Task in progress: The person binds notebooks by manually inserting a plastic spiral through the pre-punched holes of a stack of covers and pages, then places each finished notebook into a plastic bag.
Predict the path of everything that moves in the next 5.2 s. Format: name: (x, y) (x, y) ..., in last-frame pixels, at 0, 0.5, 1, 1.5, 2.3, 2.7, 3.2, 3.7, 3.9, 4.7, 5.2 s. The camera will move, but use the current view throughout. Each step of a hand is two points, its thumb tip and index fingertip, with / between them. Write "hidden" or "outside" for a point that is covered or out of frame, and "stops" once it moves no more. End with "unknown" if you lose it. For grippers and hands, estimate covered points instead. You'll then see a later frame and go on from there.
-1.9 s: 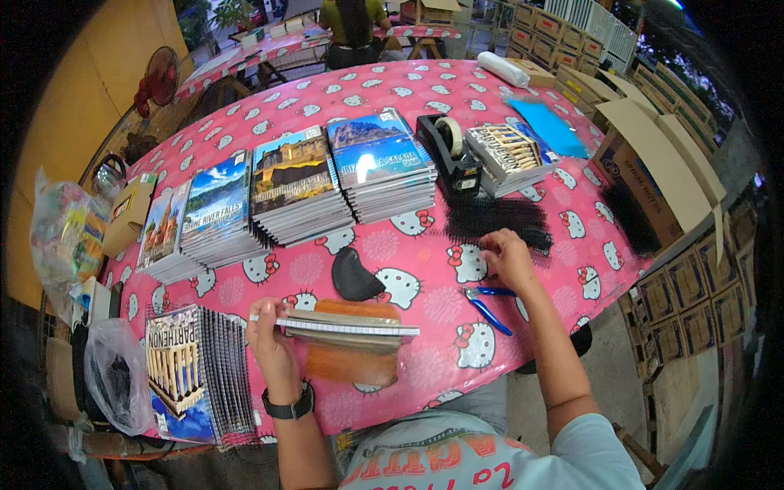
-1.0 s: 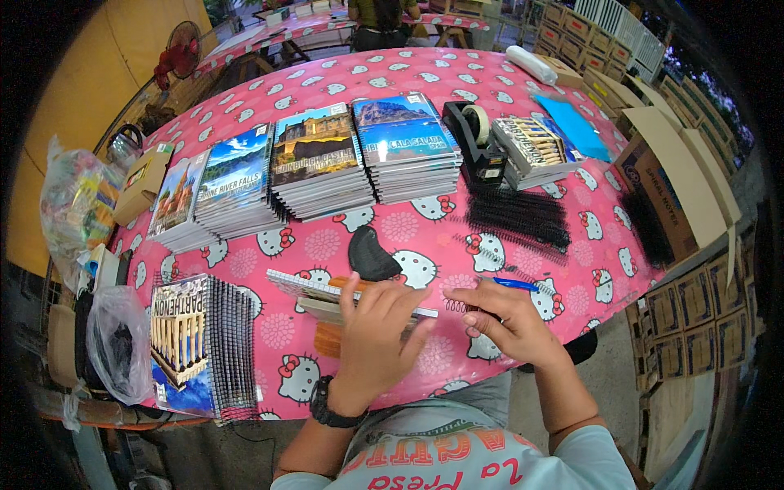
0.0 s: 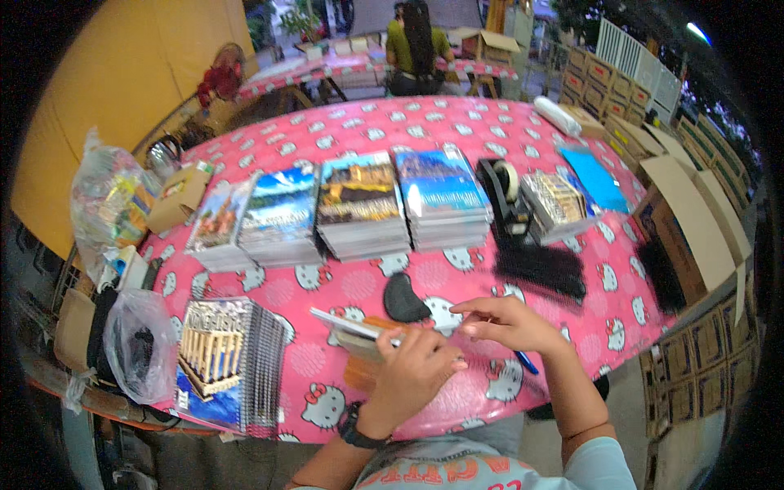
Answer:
Parthenon notebook: (374, 333) (375, 335) (374, 334) (385, 329) (367, 340) (383, 338) (390, 333) (387, 336) (379, 340) (397, 339) (403, 374)
black plastic spiral coil: (505, 371) (496, 372) (503, 387) (514, 388) (494, 367) (475, 346) (447, 335) (439, 330) (424, 329) (405, 325) (424, 351)
black rubber pad: (403, 300) (427, 301) (427, 300) (486, 325) (471, 327) (440, 311) (427, 302) (411, 297) (398, 296) (431, 311) (431, 311)
slotted wooden stand: (364, 360) (366, 364) (359, 360) (368, 352) (394, 371) (390, 367) (395, 364) (393, 363) (390, 363) (394, 365) (370, 376)
left hand: (456, 366)/(457, 353) (466, 360)/(465, 348) (455, 362)/(456, 344) (445, 358)/(450, 333) (422, 354)/(408, 305) (364, 332)/(326, 279) (352, 314)/(345, 293) (352, 315)/(344, 292) (346, 314)/(339, 293) (349, 311)/(346, 297) (425, 356)/(417, 342)
right hand: (467, 333)/(453, 307) (449, 289)/(441, 282) (429, 314)/(429, 297) (485, 345)/(479, 316) (463, 334)/(450, 326) (462, 308)/(444, 299) (441, 300)/(430, 291) (422, 295)/(410, 287) (411, 306)/(391, 292) (478, 310)/(466, 291) (422, 363)/(436, 344)

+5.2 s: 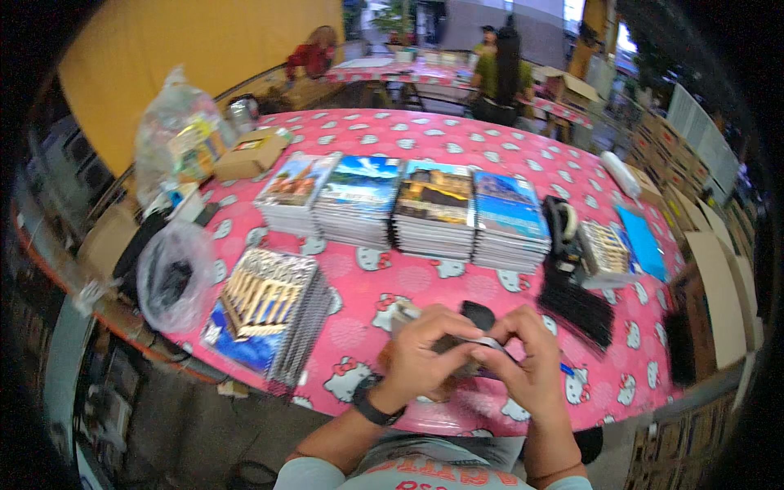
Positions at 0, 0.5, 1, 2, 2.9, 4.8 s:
Parthenon notebook: (463, 353) (443, 326) (255, 311) (267, 300) stops
Parthenon notebook: (609, 249) (609, 249) (609, 249) (610, 255) (463, 326) (437, 327)
black plastic spiral coil: (480, 341) (449, 307) (293, 325) (298, 312) stops
slotted wooden stand: (410, 361) (428, 362) (428, 362) (428, 362) (428, 362) (402, 351)
left hand: (475, 349)/(474, 333) (389, 307)/(377, 297) (201, 334)/(191, 322) (312, 320)/(308, 303) (401, 333)/(402, 310) (485, 369)/(494, 347)
right hand: (475, 351)/(491, 337) (531, 343)/(557, 297) (544, 329)/(547, 313) (602, 283)/(604, 270) (503, 365)/(507, 343) (506, 378)/(502, 357)

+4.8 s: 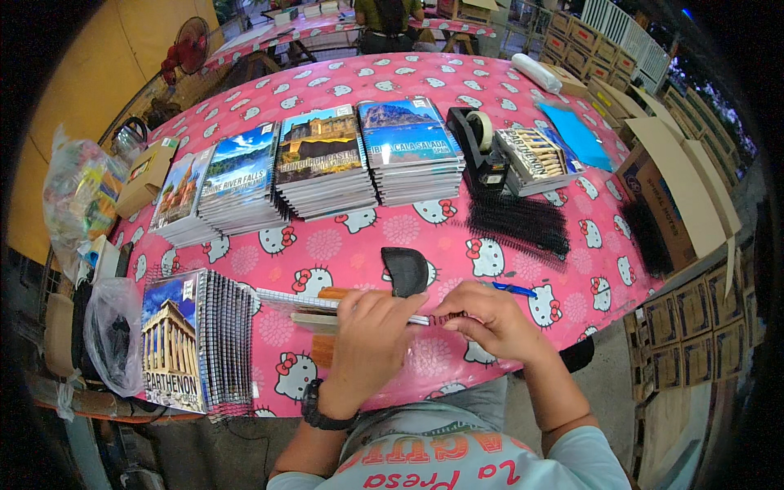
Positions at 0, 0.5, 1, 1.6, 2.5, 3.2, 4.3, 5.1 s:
Parthenon notebook: (341, 306) (342, 302) (337, 303) (341, 306) (350, 307) (354, 306) (370, 302) (376, 301)
black plastic spiral coil: (472, 321) (477, 328) (477, 341) (486, 339) (485, 348) (461, 340) (401, 325) (393, 304)
black rubber pad: (405, 269) (408, 274) (454, 270) (479, 307) (443, 309) (416, 295) (378, 284) (347, 263)
slotted wooden stand: (328, 333) (337, 328) (334, 331) (331, 330) (360, 335) (364, 335) (369, 334) (372, 331)
left hand: (420, 329)/(420, 303) (433, 349)/(433, 330) (430, 342)/(430, 325) (428, 342)/(425, 327) (402, 334)/(396, 314) (402, 335)/(371, 269) (301, 281)/(292, 256) (307, 282)/(299, 257)
right hand: (448, 332)/(434, 312) (418, 297)/(398, 261) (457, 306)/(443, 253) (527, 304)/(461, 288) (451, 319)/(433, 300) (427, 312)/(421, 285) (386, 285)/(367, 278) (356, 276)/(356, 254)

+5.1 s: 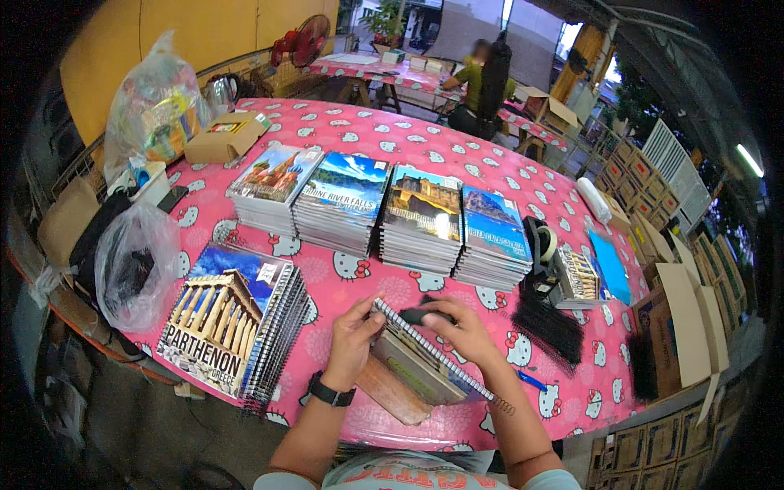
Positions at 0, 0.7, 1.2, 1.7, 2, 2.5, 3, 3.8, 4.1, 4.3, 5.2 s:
Parthenon notebook: (429, 355) (459, 378) (467, 379) (150, 263) (209, 310) (227, 317) (228, 309) (237, 305) stops
Parthenon notebook: (581, 276) (581, 276) (581, 276) (581, 276) (581, 276) (581, 276) (581, 276) (581, 278) (546, 300) (479, 326) (392, 341)
black plastic spiral coil: (262, 331) (262, 331) (262, 331) (136, 216) (257, 316) (273, 329) (265, 322) (277, 324) stops
black plastic spiral coil: (447, 363) (494, 362) (484, 360) hidden hidden hidden hidden hidden hidden hidden hidden
black rubber pad: (423, 315) (448, 320) stops
slotted wooden stand: (402, 380) (421, 394) (394, 375) (401, 371) stops
left hand: (382, 317)/(381, 292) (477, 369)/(483, 349) (481, 366)/(484, 348) (40, 268)/(49, 241) (253, 230)/(249, 226) (154, 305)/(140, 280) (161, 321)/(161, 306) (210, 396)/(193, 380) (434, 357)/(451, 336) (442, 348)/(440, 311) (337, 318)/(336, 293)
right hand: (428, 329)/(428, 310) (489, 378)/(502, 359) (492, 376)/(502, 352) (537, 364)/(538, 338) (516, 368)/(517, 350) (517, 370)/(518, 357) (504, 373)/(504, 361) (576, 304)/(576, 293) (551, 340)/(551, 328) (466, 408)/(463, 388) (466, 384)/(465, 364)

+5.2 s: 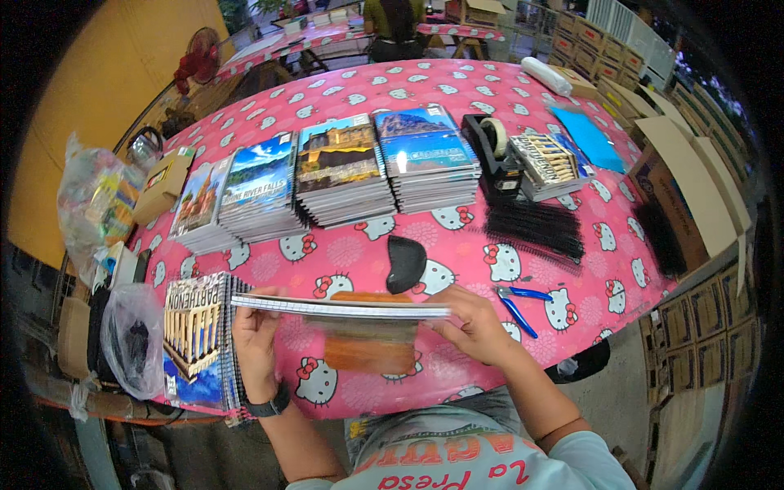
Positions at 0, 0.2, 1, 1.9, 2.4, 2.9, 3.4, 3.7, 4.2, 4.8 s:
black plastic spiral coil: hidden hidden (514, 242) (474, 316) (472, 315) (473, 329) (484, 340) (484, 340) (484, 340) (484, 324)
black rubber pad: (405, 263) (405, 263) (405, 263) (405, 263) (405, 263) (405, 263) (405, 263) (404, 265) (420, 284) (489, 320)
slotted wooden stand: (370, 338) (370, 338) (370, 338) (339, 335) (340, 334) (337, 329) (360, 336) (360, 336) (360, 336) (338, 330)
left hand: (279, 312)/(271, 287) (258, 309)/(257, 284) (439, 326)/(417, 289) (410, 332)/(418, 324) (407, 335)/(413, 331) (416, 325)/(419, 312) (408, 439)/(417, 427) (437, 474)/(454, 462) (453, 426)/(470, 401) (433, 328)/(429, 310)
right hand: (435, 328)/(423, 308) (463, 289)/(460, 271) (524, 240)/(527, 231) (464, 327)/(451, 316) (460, 329)/(449, 321) (460, 335)/(443, 311) (451, 305)/(439, 286) (418, 293)/(407, 254) (428, 315)/(408, 276) (528, 304)/(469, 308)

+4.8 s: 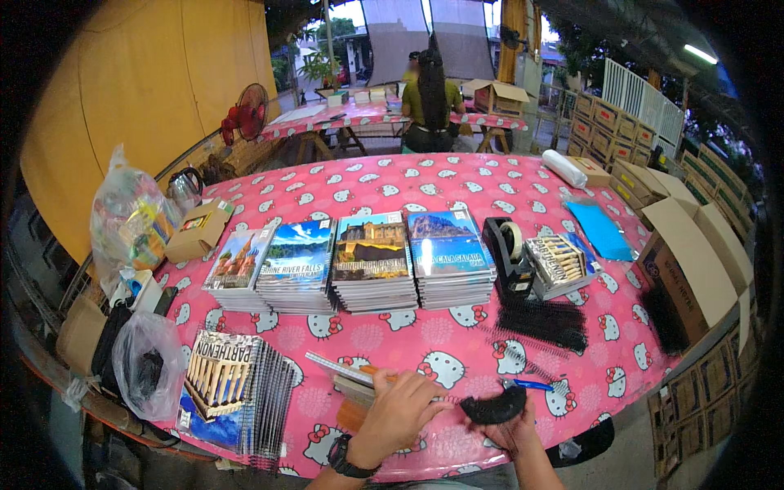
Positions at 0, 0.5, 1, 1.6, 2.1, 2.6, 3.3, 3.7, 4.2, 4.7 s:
Parthenon notebook: (371, 380) (373, 380) (365, 380) (367, 377) (369, 380) (369, 375) (378, 378) (406, 381) (410, 379) (411, 376)
black plastic spiral coil: (488, 409) (486, 419) (485, 424) (494, 401) (462, 414) (462, 410) (449, 405) (440, 396) (433, 392) (415, 383)
black rubber pad: (494, 407) (471, 387) (488, 395) (463, 368) (461, 390) (434, 385) (406, 376) (416, 359) (396, 350) (393, 339)
slotted wooden stand: (360, 403) (358, 402) (358, 401) (353, 401) (370, 405) (375, 406) (375, 412) stops
left hand: (443, 410)/(441, 395) (439, 412)/(439, 396) (430, 401)/(433, 387) (432, 410)/(435, 392) (420, 406)/(411, 374) (414, 402)/(396, 356) (355, 377)/(308, 339) (347, 366)/(334, 341) stops
right hand: (531, 394)/(477, 396) (461, 413)/(469, 376) (519, 388)/(481, 380) (498, 363)/(452, 358) (477, 387)/(445, 383) (451, 381)/(434, 371) (420, 378)/(405, 368) (432, 365)/(416, 357) (405, 358)/(393, 347) (389, 351)/(385, 342)

